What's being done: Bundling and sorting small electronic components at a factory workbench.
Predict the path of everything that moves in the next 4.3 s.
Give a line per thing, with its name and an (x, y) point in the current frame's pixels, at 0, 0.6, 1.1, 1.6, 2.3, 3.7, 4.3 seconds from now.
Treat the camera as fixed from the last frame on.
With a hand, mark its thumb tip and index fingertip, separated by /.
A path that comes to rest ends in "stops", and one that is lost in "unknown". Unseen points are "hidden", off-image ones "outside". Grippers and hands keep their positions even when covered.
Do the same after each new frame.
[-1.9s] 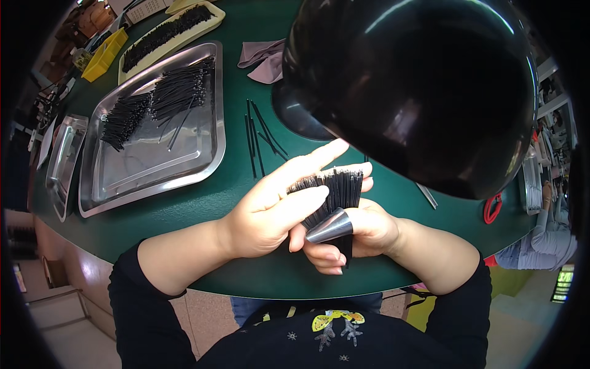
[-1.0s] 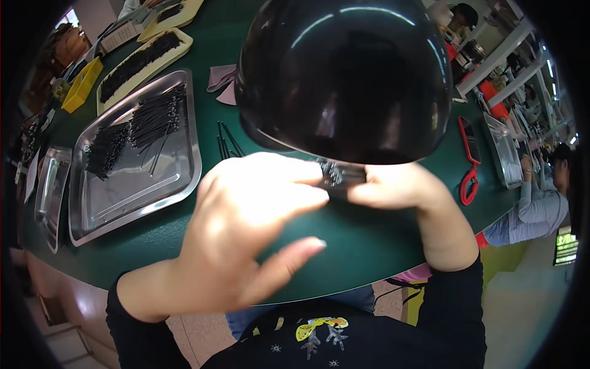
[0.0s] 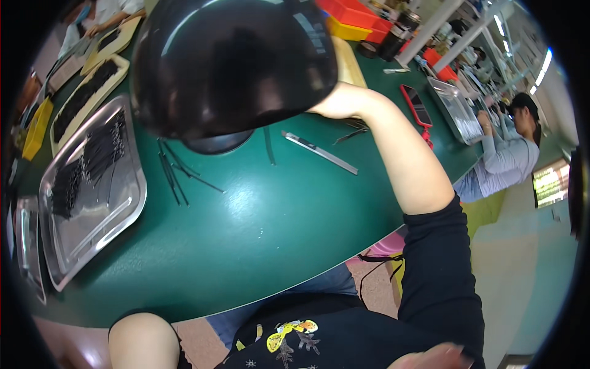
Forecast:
bundle of black wires: hidden (278, 61) (293, 54) hidden hidden hidden hidden
bundle of black wires: (103, 148) (103, 148) (103, 148) (103, 148) (99, 147) (72, 153) (216, 246)
left hand: outside/(362, 355) outside outside/(450, 333) (445, 344)/(497, 340) (120, 201)/(105, 147) (82, 145)/(81, 128) (265, 221)/(266, 194)
right hand: (301, 99)/(295, 95) (281, 72)/(281, 69) (280, 78)/(276, 80) (280, 92)/(277, 74) (275, 136)/(268, 112) (266, 150)/(255, 143) (250, 251)/(209, 221)

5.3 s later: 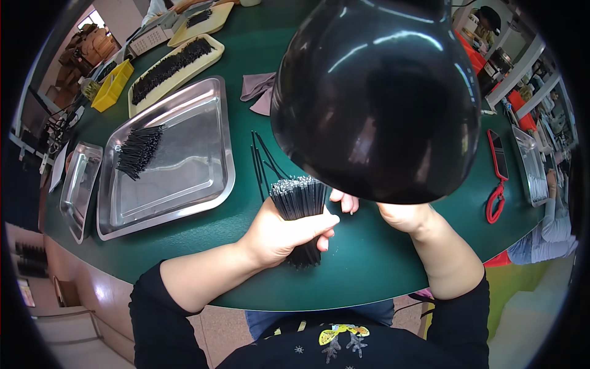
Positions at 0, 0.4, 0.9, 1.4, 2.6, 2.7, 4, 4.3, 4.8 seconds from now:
bundle of black wires: (301, 220) (305, 214) (308, 214) (309, 217) (314, 219) (315, 219) (310, 218) (315, 218) (309, 216)
left hand: (333, 217)/(331, 212) (330, 218)/(330, 217) (326, 217)/(329, 219) stops
right hand: (358, 185)/(346, 191) (349, 202)/(349, 174) (354, 189)/(359, 145) (356, 199)/(343, 184) (372, 185)/(352, 190) (375, 186)/(351, 187) (363, 191)/(347, 191) (338, 206)/(334, 212) (341, 200)/(329, 189)

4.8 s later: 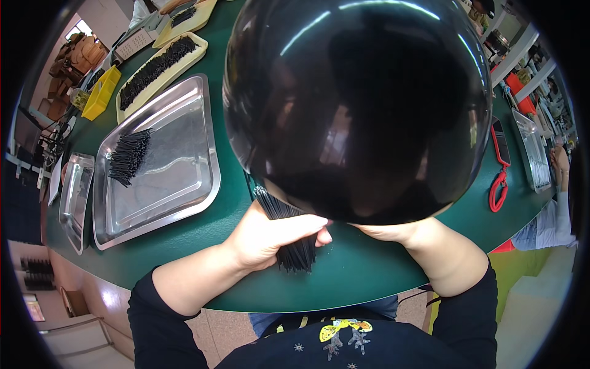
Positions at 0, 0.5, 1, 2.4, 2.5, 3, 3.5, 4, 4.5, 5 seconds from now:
bundle of black wires: (290, 227) (294, 224) (286, 239) (292, 231) (292, 228) (291, 226) (290, 224) (294, 236) (290, 231) (292, 229)
left hand: (321, 221)/(326, 222) (317, 219)/(324, 219) (307, 230)/(319, 221) (322, 227)/(321, 231) (321, 225)/(321, 228) (319, 223)/(319, 221) (317, 220)/(316, 220) (320, 235)/(325, 234) (316, 230)/(322, 227) (324, 226)/(318, 228)
right hand: (336, 198)/(322, 187) (364, 177)/(360, 188) (323, 219)/(310, 205) (332, 221)/(324, 171) (331, 228)/(331, 152) (341, 223)/(355, 130) (337, 214)/(344, 140) (328, 213)/(325, 160) (330, 216)/(321, 184) (342, 209)/(332, 197)

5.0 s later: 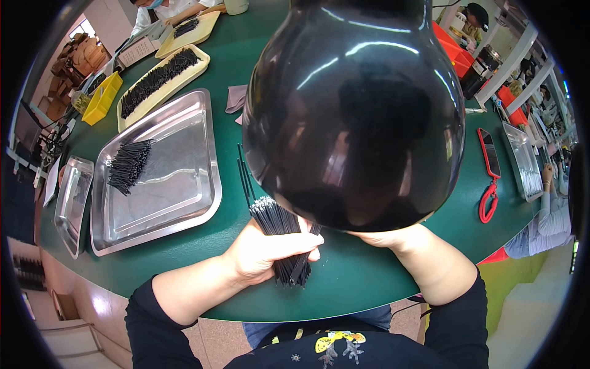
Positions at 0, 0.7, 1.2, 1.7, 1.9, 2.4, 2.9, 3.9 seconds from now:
bundle of black wires: (285, 241) (275, 235) (292, 264) (289, 257) (288, 251) (276, 229) (287, 233) (289, 260)
small bunch of black wires: (305, 255) (361, 234) (387, 94) (403, 101) (413, 107) (413, 107) hidden hidden
left hand: (314, 238)/(310, 239) (313, 250)/(313, 245) (319, 269)/(313, 264) (312, 268)/(316, 257) (307, 257)/(310, 252) (308, 235)/(304, 238) (314, 235)/(319, 225) (306, 249)/(314, 227)
right hand: (331, 222)/(321, 211) (332, 187)/(329, 188) (376, 106)/(391, 90) (392, 104)/(391, 80) (336, 195)/(306, 172) (330, 202)/(308, 185) (319, 226)/(318, 216) (345, 196)/(337, 202)

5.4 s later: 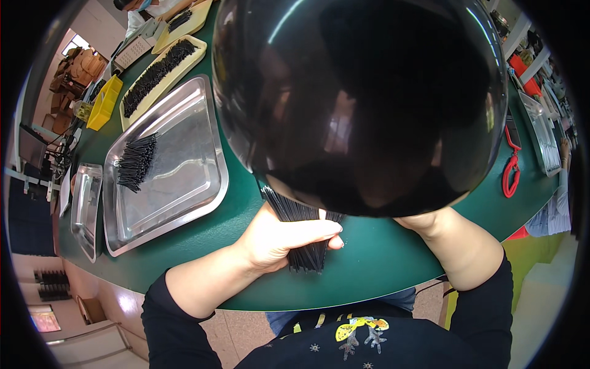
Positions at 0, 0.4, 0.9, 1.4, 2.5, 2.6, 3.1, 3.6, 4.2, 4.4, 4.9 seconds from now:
left hand: (332, 224)/(333, 227) (332, 226)/(333, 229) (325, 229)/(332, 227) (321, 240)/(332, 228) (324, 240)/(335, 235) (326, 237)/(335, 231) (321, 235)/(333, 232) (324, 233)/(329, 224) (322, 233)/(329, 209) (320, 233)/(329, 208) (325, 225)/(330, 224)
right hand: (380, 175)/(351, 170) (357, 180)/(332, 166) (369, 173)/(337, 160) (348, 218)/(326, 195) (349, 229)/(325, 204) (349, 227)/(330, 205) (372, 171)/(331, 167) (341, 222)/(342, 206) (357, 221)/(350, 200) (351, 220)/(345, 200) (384, 114)/(375, 105)

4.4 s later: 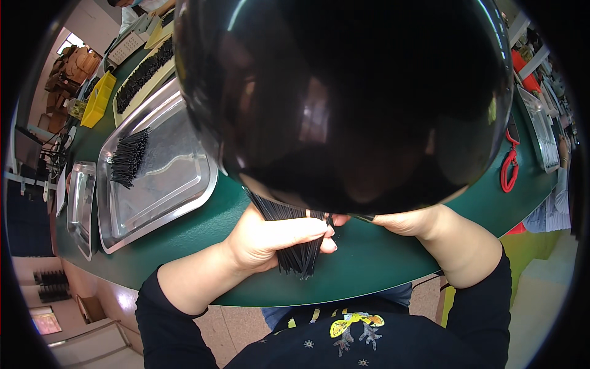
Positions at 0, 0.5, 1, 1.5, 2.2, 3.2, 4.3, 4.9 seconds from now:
left hand: (315, 227)/(325, 201) (321, 219)/(326, 218) (318, 232)/(329, 212) (320, 234)/(326, 217) (316, 231)/(327, 222) (321, 228)/(330, 213) (314, 237)/(326, 233) (326, 227)/(332, 222)
right hand: (348, 214)/(341, 193) (383, 105)/(374, 95) (349, 200)/(320, 186) (382, 170)/(339, 163) (360, 186)/(335, 185) (366, 174)/(335, 179) (343, 203)/(325, 186) (355, 192)/(332, 193)

